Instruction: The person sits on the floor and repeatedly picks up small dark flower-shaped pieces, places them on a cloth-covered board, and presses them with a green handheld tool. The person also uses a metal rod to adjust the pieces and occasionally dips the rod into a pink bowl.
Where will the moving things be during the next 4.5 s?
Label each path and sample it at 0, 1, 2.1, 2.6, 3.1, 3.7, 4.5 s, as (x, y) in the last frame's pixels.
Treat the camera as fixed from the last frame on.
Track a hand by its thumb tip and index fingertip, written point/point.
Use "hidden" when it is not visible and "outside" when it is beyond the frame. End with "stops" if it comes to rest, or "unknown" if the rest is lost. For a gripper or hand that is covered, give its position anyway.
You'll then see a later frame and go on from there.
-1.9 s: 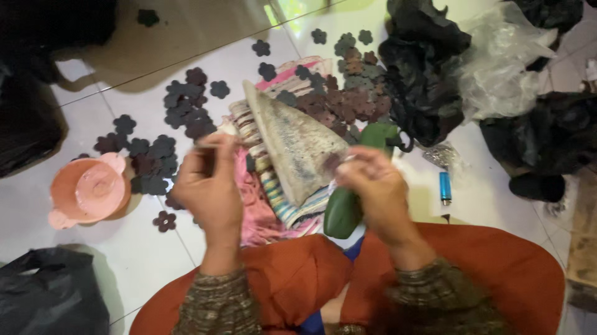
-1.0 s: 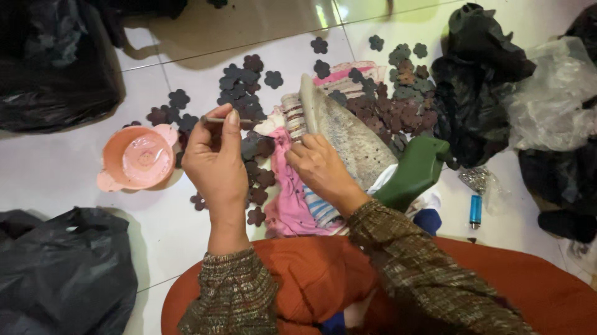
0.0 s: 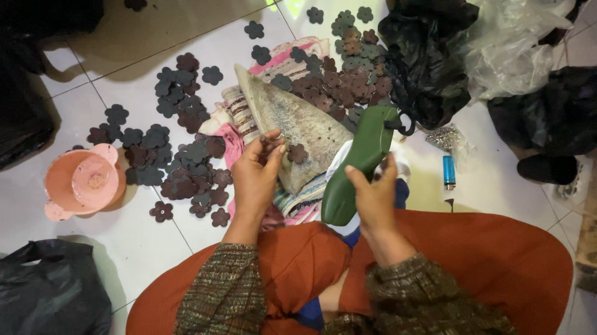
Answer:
long metal nail: (278, 142) (278, 150) (271, 152) (270, 153) (265, 149) (271, 149) (285, 150)
left hand: (282, 148)/(279, 132) (284, 160)/(281, 154) (283, 156)/(284, 152) (282, 157)/(281, 153) (265, 145)/(264, 138) (278, 149)/(276, 140) (290, 155)/(290, 143)
right hand: (351, 169)/(382, 150) (297, 163)/(309, 146) (300, 153)/(297, 156) (319, 140)/(306, 155) (296, 156)/(300, 155) (327, 188)/(356, 168) (327, 181)/(379, 165)

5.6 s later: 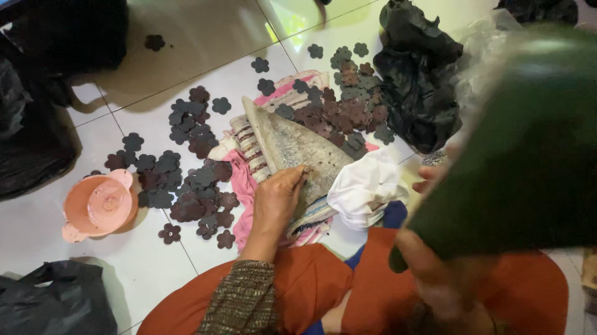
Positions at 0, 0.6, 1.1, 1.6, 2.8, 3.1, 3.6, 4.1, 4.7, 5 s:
green shoe last: (513, 158) (360, 180) (339, 188) (328, 181) (397, 187) stops
long metal nail: (305, 173) (305, 171) hidden hidden (301, 170) (308, 174) (141, 161) (111, 171) (233, 157) (278, 167)
dark brown flower-shaped piece: hidden hidden hidden hidden (317, 176) (323, 186) hidden hidden hidden hidden
dark brown flower-shaped piece: hidden hidden hidden hidden hidden hidden hidden (227, 200) (281, 183) (294, 179)
left hand: (303, 176)/(304, 169) (302, 176)/(305, 171) (302, 178)/(301, 174) (302, 176)/(301, 176) (307, 174)/(308, 165) (313, 179)/(313, 173) (143, 156)/(137, 147) (108, 164)/(105, 155) (243, 154)/(243, 146) (284, 169)/(284, 164)
right hand: (405, 235)/(469, 163) (350, 235)/(373, 177) (334, 232)/(357, 180) (330, 226)/(350, 173) (332, 185)/(342, 159) (331, 183)/(334, 165) (355, 153)/(364, 136) (234, 206)/(232, 193) (286, 183)/(283, 174) (302, 177)/(301, 170)

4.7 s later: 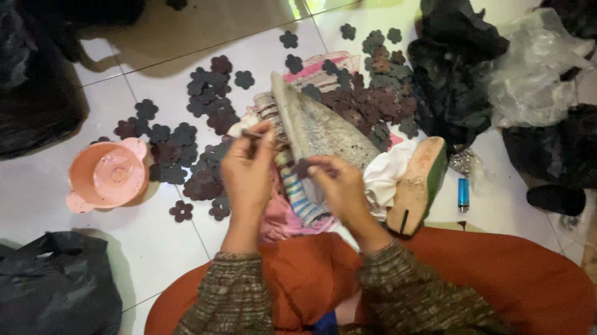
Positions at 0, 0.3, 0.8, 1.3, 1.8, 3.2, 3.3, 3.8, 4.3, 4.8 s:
green shoe last: (418, 185) (418, 185) (418, 185) (418, 185) (418, 185) (355, 150) (353, 150) (371, 162) (350, 182) (494, 162)
long metal nail: (258, 136) (303, 152) (301, 154) (304, 157) (320, 163) (318, 163) (319, 163) (323, 159) stops
dark brown flower-shaped piece: (302, 168) (314, 166) (313, 168) (314, 170) hidden hidden hidden hidden hidden hidden
left hand: (270, 135)/(269, 125) (309, 154)/(308, 148) (309, 158)/(307, 152) (312, 161)/(312, 153) (320, 167)/(322, 160) (320, 164)/(322, 156) (319, 163)/(321, 155) (319, 162)/(320, 156) (310, 167)/(313, 162) (320, 159)/(321, 155)
right hand: (309, 169)/(305, 159) (323, 164)/(321, 157) (328, 160)/(329, 152) (326, 163)/(327, 154) (368, 160)/(378, 144) (351, 203)/(382, 145) (353, 202)/(387, 143) (368, 218)/(402, 163) (353, 239)/(384, 180) (396, 247)/(464, 195)

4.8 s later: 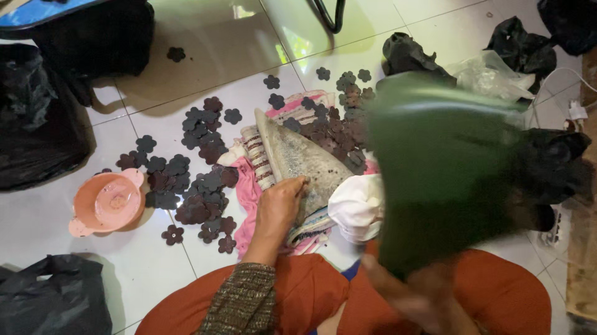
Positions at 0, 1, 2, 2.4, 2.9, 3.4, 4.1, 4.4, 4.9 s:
green shoe last: (438, 181) (336, 193) (390, 198) stops
long metal nail: (304, 184) hidden (301, 183) (307, 186) (226, 165) (306, 202) (300, 204) (300, 202) (283, 189)
dark brown flower-shaped piece: hidden hidden (319, 189) (327, 202) (333, 184) (315, 200) (313, 202) (313, 198) (304, 201)
left hand: (302, 186)/(304, 182) (300, 192)/(301, 187) (307, 188)/(310, 182) (310, 188)/(312, 186) (245, 166)/(249, 166) (311, 199)/(319, 202) (303, 202)/(304, 212) (303, 203)/(306, 205) (290, 195)/(290, 186)
right hand: (367, 262)/(417, 211) (339, 254)/(363, 195) (338, 210)/(359, 180) (335, 206)/(339, 190) (342, 189)/(345, 168) (324, 205)/(323, 194) (318, 202)/(318, 196) (323, 201)/(320, 195) (314, 201)/(313, 192)

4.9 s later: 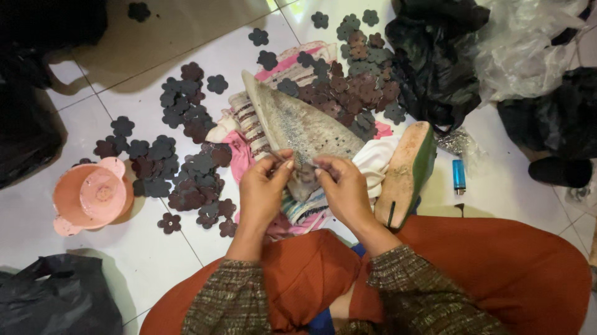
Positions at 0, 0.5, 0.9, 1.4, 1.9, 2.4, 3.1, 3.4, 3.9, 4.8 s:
green shoe last: (407, 175) (407, 175) (407, 175) (411, 175) (418, 148) (364, 140) (348, 185) (369, 172) (348, 165) (349, 144)
long metal nail: (283, 160) (285, 160) (294, 163) (309, 170) (311, 166) (312, 167) (314, 166) (314, 166) (316, 165) (309, 160)
dark brown flower-shaped piece: (307, 171) (307, 174) (308, 175) hidden hidden hidden hidden hidden hidden (327, 171)
left hand: (291, 165)/(291, 155) (295, 168)/(296, 160) (300, 170)/(302, 165) (308, 176)/(310, 167) (310, 174)/(309, 168) (309, 173)/(309, 164) (307, 174)/(308, 170) (306, 173)/(307, 169) (310, 171)/(314, 163) (318, 169)/(317, 166)
right hand: (319, 170)/(317, 160) (319, 176)/(316, 162) (319, 177)/(317, 163) (418, 161)/(452, 165) (384, 172)/(428, 160) (347, 188)/(388, 138) (354, 245)/(378, 180) (376, 243)/(410, 168) (351, 225)/(383, 161) (336, 174)/(339, 156)

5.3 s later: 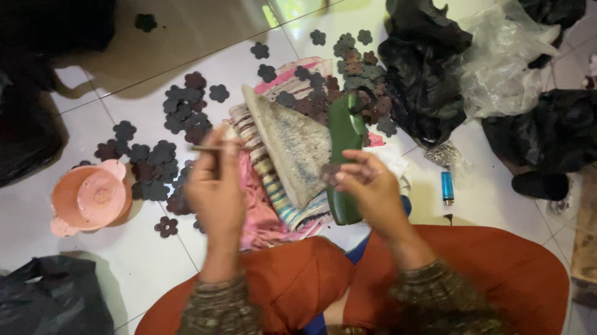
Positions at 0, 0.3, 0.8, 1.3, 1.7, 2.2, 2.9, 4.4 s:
green shoe last: (346, 154) (346, 154) (346, 154) (346, 154) (346, 154) (346, 155) (343, 153) (330, 187)
long metal nail: (215, 148) (81, 171) (167, 151) (206, 150) (252, 156) (276, 167) (278, 169) hidden
dark brown flower-shaped piece: hidden hidden (212, 159) (275, 164) (301, 178) (299, 178) (299, 178) hidden
left hand: (231, 151)/(226, 136) (87, 164)/(73, 148) (168, 148)/(166, 135) (214, 148)/(211, 136) (270, 167)/(268, 160) (288, 174)/(290, 164) (289, 175)/(290, 164) (297, 179)/(295, 177)
right hand: (343, 176)/(346, 155) (365, 133)/(387, 105) (219, 162)/(204, 142) (277, 165)/(273, 158) (306, 173)/(298, 167) (328, 178)/(382, 153) (316, 191)/(367, 159) (342, 246)/(363, 185)

